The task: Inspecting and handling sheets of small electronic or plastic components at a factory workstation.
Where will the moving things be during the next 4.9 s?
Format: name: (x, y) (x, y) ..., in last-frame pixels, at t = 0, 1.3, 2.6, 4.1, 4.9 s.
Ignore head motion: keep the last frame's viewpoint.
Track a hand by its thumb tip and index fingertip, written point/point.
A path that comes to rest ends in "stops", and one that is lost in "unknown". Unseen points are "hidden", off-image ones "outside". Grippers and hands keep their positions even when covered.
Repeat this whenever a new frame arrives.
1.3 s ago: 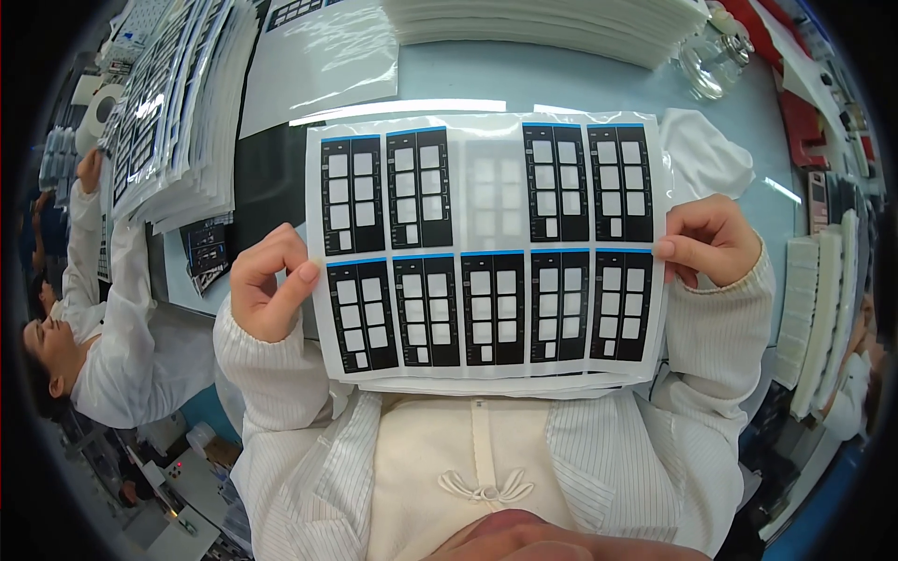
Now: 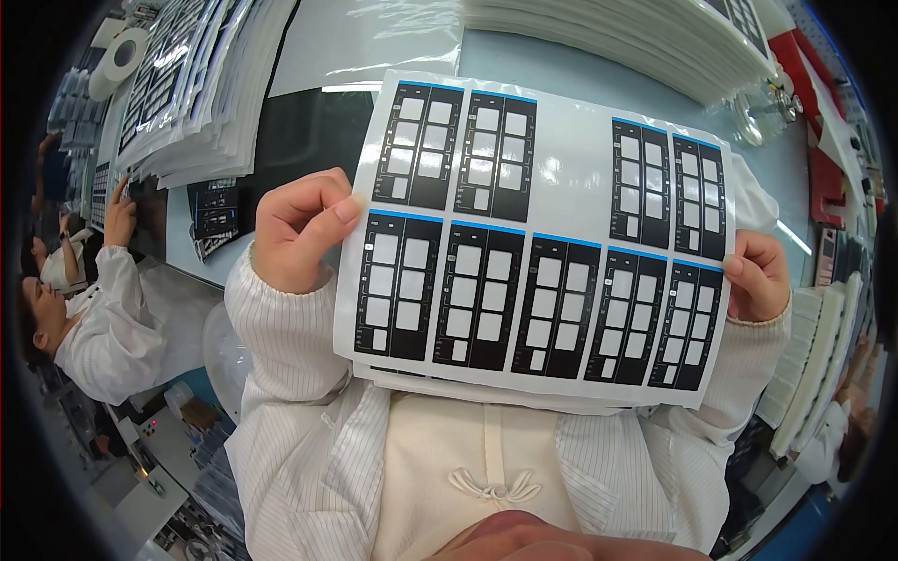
white sheet of black and blue panels: (540, 236) (543, 235) (555, 237) (553, 253) (553, 253)
left hand: (353, 208)/(345, 232) (350, 199)/(343, 229) (329, 199)/(315, 230) (398, 64)/(388, 28) (399, 86)/(388, 50)
right hand: (730, 258)/(730, 277) (728, 245)/(728, 268) (714, 264)/(716, 287) (627, 113)/(641, 91) outside

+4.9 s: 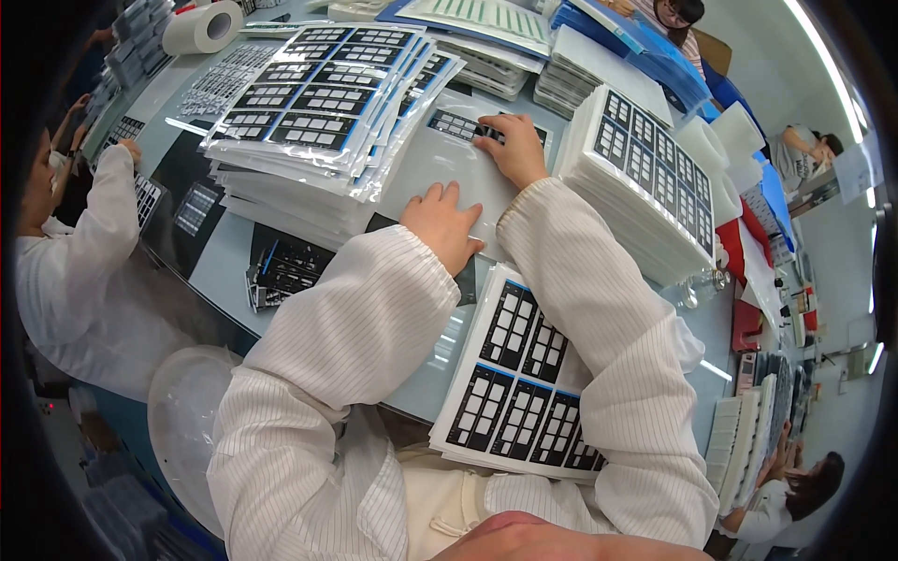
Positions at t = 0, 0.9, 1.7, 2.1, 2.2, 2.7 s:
black panel overlay with square cutouts: (463, 129) (480, 93) (623, 353) (602, 352) stops
left hand: (476, 242)/(474, 208) (478, 245)/(475, 207) (499, 234)/(499, 231) (494, 231)/(494, 228) (495, 232)/(495, 228) (505, 258)/(503, 257)
right hand: (476, 143)/(483, 123) (510, 91)/(507, 103) (610, 388)/(612, 397) (569, 403)/(574, 403) (569, 399)/(575, 398) (568, 388)/(575, 388)

